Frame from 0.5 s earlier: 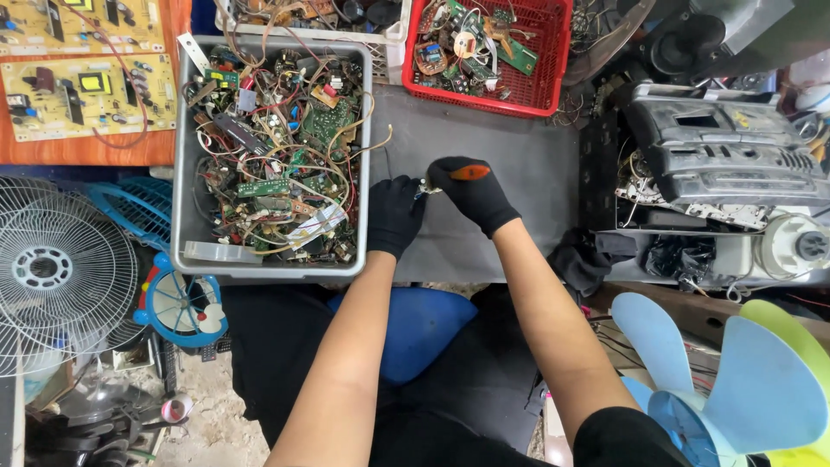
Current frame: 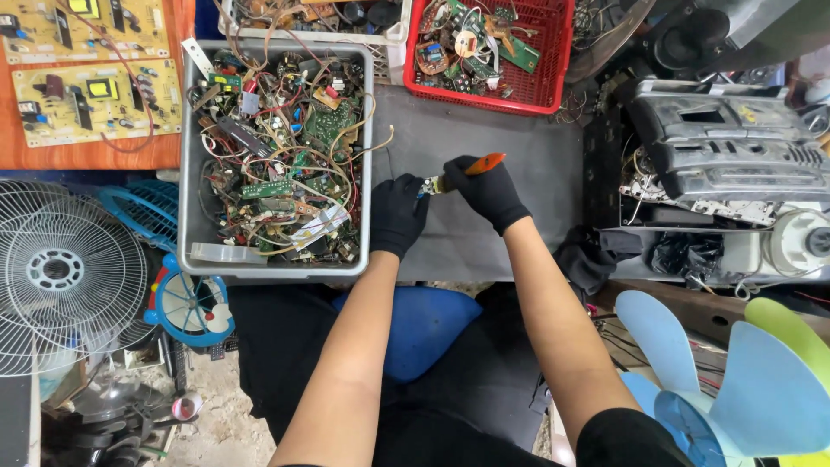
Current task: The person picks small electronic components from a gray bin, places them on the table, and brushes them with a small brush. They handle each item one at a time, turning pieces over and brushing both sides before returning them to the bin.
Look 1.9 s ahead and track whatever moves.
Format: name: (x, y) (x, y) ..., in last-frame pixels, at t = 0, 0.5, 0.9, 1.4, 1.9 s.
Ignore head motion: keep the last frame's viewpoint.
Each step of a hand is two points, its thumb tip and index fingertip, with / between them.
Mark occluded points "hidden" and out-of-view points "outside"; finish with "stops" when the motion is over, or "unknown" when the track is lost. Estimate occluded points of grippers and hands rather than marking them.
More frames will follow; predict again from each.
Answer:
small brush with orange handle: (472, 170) (471, 187) (466, 204) stops
right hand: (445, 166)/(447, 167) (441, 183)/(439, 171) (444, 193)/(444, 181) (436, 196)/(437, 186) (446, 190)/(448, 175)

